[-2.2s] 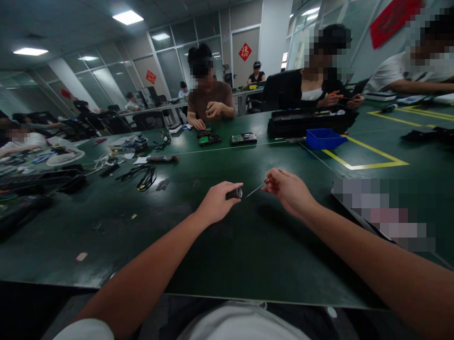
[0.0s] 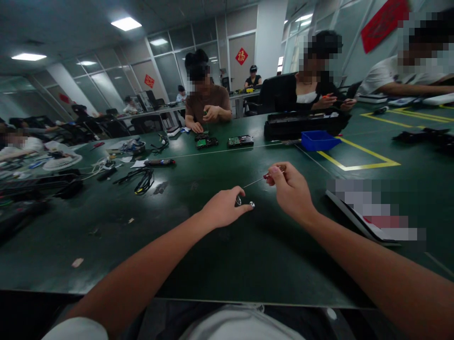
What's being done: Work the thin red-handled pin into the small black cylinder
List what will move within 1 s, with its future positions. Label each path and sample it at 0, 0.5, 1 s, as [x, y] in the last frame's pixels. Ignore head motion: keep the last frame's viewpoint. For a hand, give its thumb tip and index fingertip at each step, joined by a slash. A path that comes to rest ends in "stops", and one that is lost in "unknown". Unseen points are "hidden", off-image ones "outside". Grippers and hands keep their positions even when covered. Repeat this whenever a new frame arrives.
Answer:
small black cylinder: [238, 201] [238, 201] [172, 188]
small silver and black insert: [252, 204] [214, 188] [183, 175]
left hand: [253, 208]/[245, 197] [247, 209]/[244, 206] [182, 174]/[185, 176]

